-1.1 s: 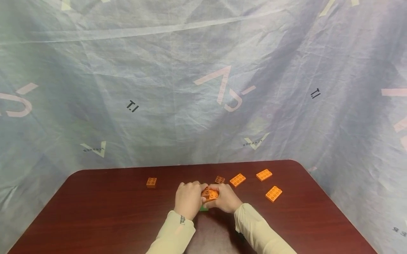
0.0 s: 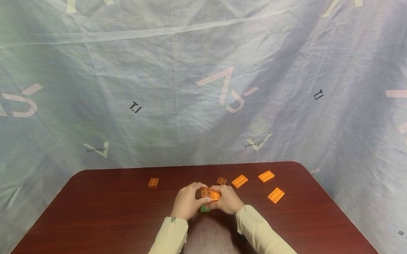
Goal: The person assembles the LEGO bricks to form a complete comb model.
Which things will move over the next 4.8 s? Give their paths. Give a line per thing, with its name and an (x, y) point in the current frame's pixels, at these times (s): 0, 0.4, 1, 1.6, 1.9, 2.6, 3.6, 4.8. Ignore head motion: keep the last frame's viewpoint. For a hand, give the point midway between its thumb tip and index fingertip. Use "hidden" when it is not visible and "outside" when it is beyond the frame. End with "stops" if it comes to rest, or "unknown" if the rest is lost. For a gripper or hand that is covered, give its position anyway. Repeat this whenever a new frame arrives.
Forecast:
right hand: (205, 202) (206, 203) (206, 203) (209, 200) (213, 201) (235, 193) (269, 191) (275, 198)

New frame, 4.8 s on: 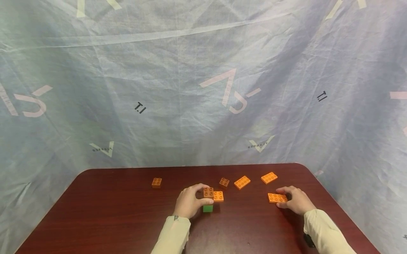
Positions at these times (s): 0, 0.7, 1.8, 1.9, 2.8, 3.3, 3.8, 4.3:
orange 2x4 LEGO plate: (278, 198) (278, 198) (263, 190) (260, 189) (237, 185) (229, 185) (221, 187) (215, 189)
right hand: (278, 199) (275, 200) (259, 192) (257, 190) (233, 186) (224, 186) (217, 188) (210, 191)

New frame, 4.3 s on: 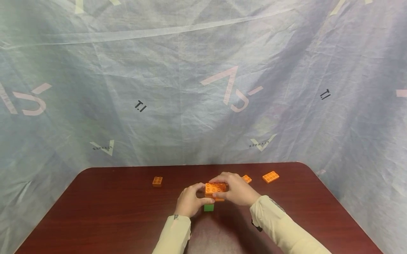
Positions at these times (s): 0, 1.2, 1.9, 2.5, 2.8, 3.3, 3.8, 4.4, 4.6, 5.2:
right hand: (211, 190) (210, 191) (211, 192) (211, 193) (211, 193) (210, 192) (211, 191) (218, 192) (222, 192) (231, 188)

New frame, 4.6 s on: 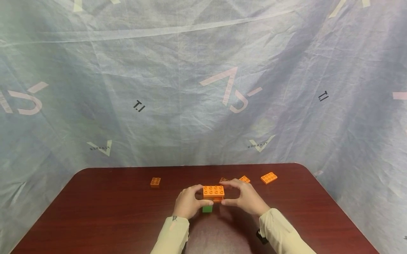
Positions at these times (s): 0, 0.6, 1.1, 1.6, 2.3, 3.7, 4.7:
right hand: (221, 193) (230, 189) (231, 188) (228, 185) (225, 183) (224, 185) (224, 180)

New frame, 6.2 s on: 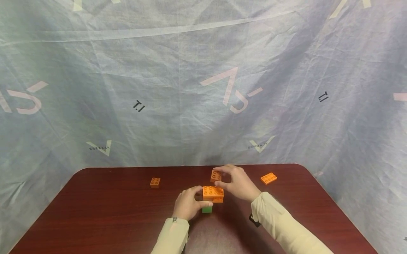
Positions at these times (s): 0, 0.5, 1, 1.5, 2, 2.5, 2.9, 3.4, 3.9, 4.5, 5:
brown 2x2 LEGO brick: (216, 176) (211, 181) (210, 186) stops
right hand: (215, 177) (210, 182) (208, 187) stops

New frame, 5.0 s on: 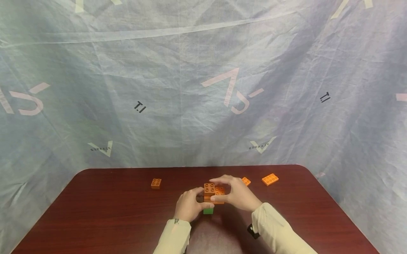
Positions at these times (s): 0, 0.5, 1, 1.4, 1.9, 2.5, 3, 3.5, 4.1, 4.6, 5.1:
right hand: (210, 190) (221, 186) (234, 183) (243, 181) (249, 182) (248, 184) (245, 183) (242, 187) (243, 189) (245, 188) (244, 184)

